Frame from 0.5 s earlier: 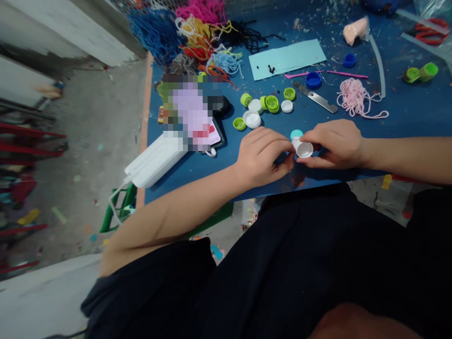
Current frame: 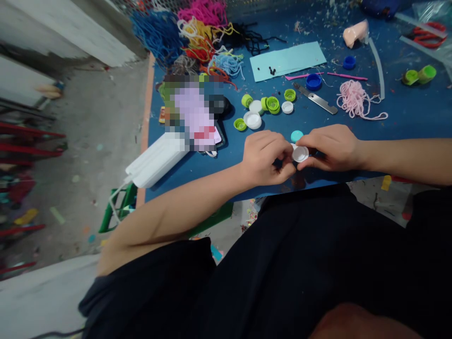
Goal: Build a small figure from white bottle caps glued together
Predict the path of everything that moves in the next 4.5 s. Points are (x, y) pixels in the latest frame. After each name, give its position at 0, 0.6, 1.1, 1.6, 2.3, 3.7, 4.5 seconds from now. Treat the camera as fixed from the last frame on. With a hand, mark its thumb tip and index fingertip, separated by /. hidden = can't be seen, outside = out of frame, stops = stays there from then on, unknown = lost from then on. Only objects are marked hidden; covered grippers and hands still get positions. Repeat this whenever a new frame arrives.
stack of white bottle caps: (299, 153) (288, 134) (278, 131) (275, 135) (274, 123) (279, 124) (273, 128)
teal bottle cap: (297, 136) (297, 136) (297, 136) (297, 136) (295, 131) (285, 113) (288, 117)
left hand: (293, 156)/(289, 160) (299, 141)/(293, 130) (293, 137)/(289, 133) (289, 140)/(286, 135) (288, 134)/(280, 124) (285, 132)/(281, 122) (281, 139)/(278, 119)
right hand: (298, 171)/(293, 148) (298, 121)/(295, 109) (284, 95)/(285, 98) (276, 66)/(278, 71) (293, 142)/(295, 135) (287, 132)/(291, 132) (294, 132)/(289, 115)

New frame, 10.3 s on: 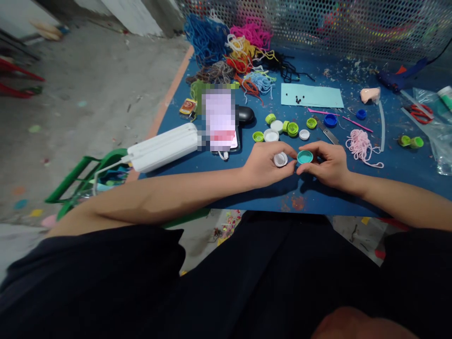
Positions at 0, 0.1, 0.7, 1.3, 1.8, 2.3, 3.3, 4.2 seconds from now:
stack of white bottle caps: (280, 159) (280, 158) (279, 160) (276, 158) (277, 155) (271, 145) (277, 145) (290, 153)
teal bottle cap: (304, 157) (304, 157) (301, 162) (303, 158) (300, 157) (308, 147) (311, 144) (311, 144)
left hand: (295, 161)/(295, 161) (295, 161)/(295, 160) (291, 162)/(289, 166) (293, 159)/(290, 162) (290, 157)/(288, 160) (279, 149)/(280, 136) (291, 145)/(284, 135) (302, 170)/(295, 152)
right hand: (289, 172)/(295, 154) (289, 171)/(295, 154) (289, 180)/(293, 161) (292, 173)/(292, 154) (294, 166)/(290, 152) (306, 147)/(304, 143) (348, 213)/(347, 206) (333, 248)/(328, 241)

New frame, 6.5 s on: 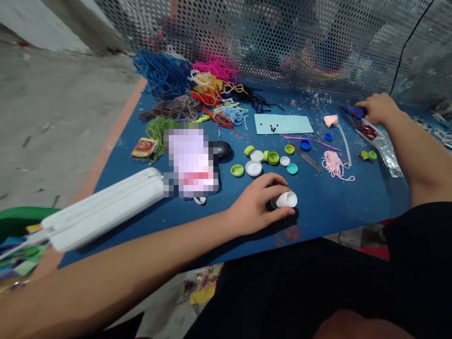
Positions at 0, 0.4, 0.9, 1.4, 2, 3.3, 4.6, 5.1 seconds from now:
stack of white bottle caps: (287, 200) (285, 195) (286, 196) (286, 197) (286, 196) (290, 148) (313, 130) (312, 131)
blue hot glue gun: (356, 111) (370, 85) (351, 101) (347, 102) (346, 106) (430, 43) (384, 81) (368, 87)
left hand: (292, 210)/(291, 196) (293, 205)/(292, 194) (293, 208)/(291, 194) (293, 208)/(291, 194) (293, 208)/(292, 194) (302, 156)/(288, 149) (310, 139)/(307, 133) (307, 139)/(307, 134)
right hand: (358, 116)/(353, 109) (358, 98)/(356, 95) (354, 107)/(351, 100) (350, 107)/(346, 99) (350, 109)/(344, 104) (363, 59)/(378, 50) (352, 88)/(349, 67) (348, 91)/(343, 75)

